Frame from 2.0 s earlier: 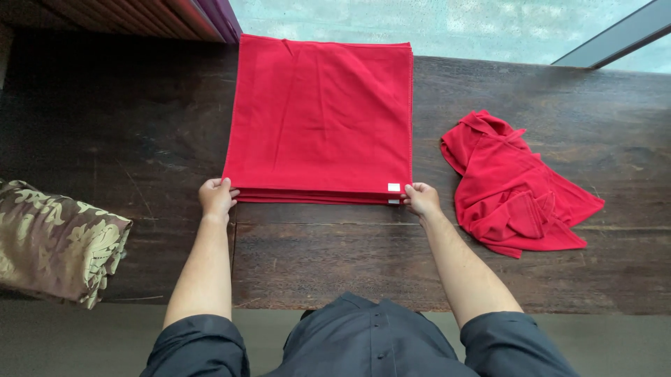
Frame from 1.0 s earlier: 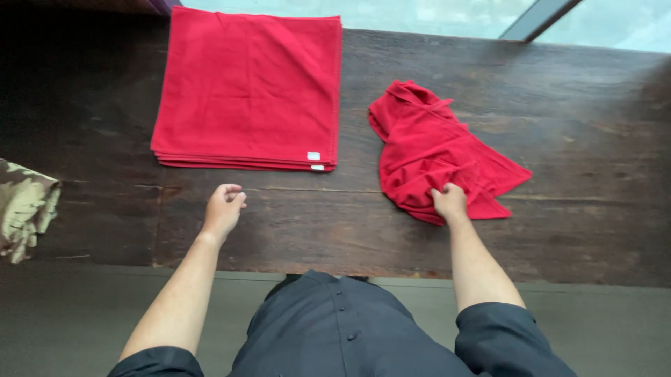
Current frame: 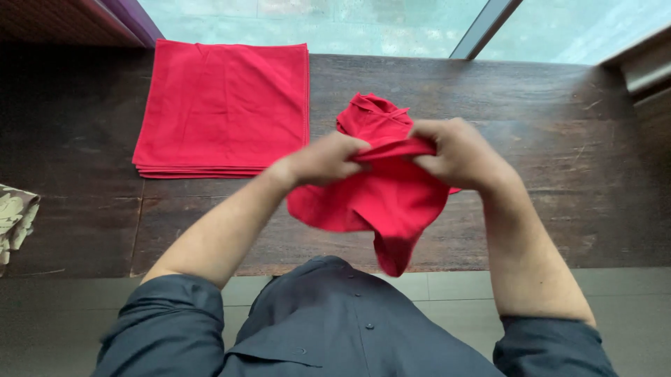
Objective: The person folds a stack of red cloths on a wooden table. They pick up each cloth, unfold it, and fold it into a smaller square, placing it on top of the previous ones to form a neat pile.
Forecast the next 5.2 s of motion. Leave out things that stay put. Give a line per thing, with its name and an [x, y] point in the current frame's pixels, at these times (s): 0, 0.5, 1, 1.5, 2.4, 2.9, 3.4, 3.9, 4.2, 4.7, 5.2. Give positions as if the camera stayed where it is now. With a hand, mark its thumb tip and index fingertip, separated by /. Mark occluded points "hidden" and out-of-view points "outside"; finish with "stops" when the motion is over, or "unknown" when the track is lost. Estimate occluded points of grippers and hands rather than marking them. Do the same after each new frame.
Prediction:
red cloth napkin: [380, 197] [338, 135] [304, 144] [296, 222] [183, 4] [220, 64] [230, 97] [231, 108] stops
red cloth napkin: [402, 160] [402, 160] [402, 160] [402, 160] [402, 160] [402, 160] [402, 160] [402, 160] [413, 169] [407, 169] [421, 179]
left hand: [359, 170]/[369, 163] [228, 103]/[228, 104] [173, 118]/[179, 116] [179, 227]/[188, 222] outside [131, 108]/[137, 108] [141, 146]/[144, 139] [164, 179]/[155, 169] [190, 204]/[184, 188] [307, 225]/[310, 207] [375, 238]/[383, 234]
right hand: [420, 161]/[407, 151] [443, 122]/[443, 125] [462, 150]/[448, 148] [422, 223]/[416, 223] outside [317, 117]/[321, 114] [320, 158]/[318, 151] [350, 176]/[353, 167] [404, 202]/[419, 202] [390, 209]/[393, 205] [388, 228]/[381, 228]

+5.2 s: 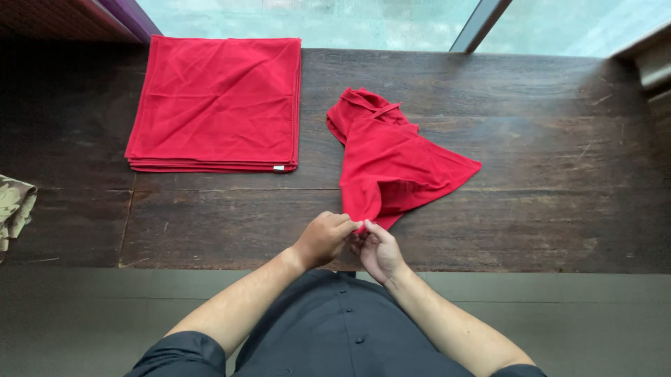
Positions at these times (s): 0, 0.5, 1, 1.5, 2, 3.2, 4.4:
red cloth napkin: [396, 173] [397, 192] [387, 220] [385, 221] [379, 226] [255, 193] outside
left hand: [348, 233]/[356, 229] [341, 227]/[345, 229] [328, 264]/[325, 263] [323, 265]/[320, 264] [319, 258]/[320, 257] [91, 178]/[93, 174] outside
right hand: [364, 223]/[357, 222] [436, 186]/[433, 179] [441, 215]/[440, 215] [448, 209]/[446, 209] [439, 212]/[422, 214] [446, 167]/[453, 165] outside

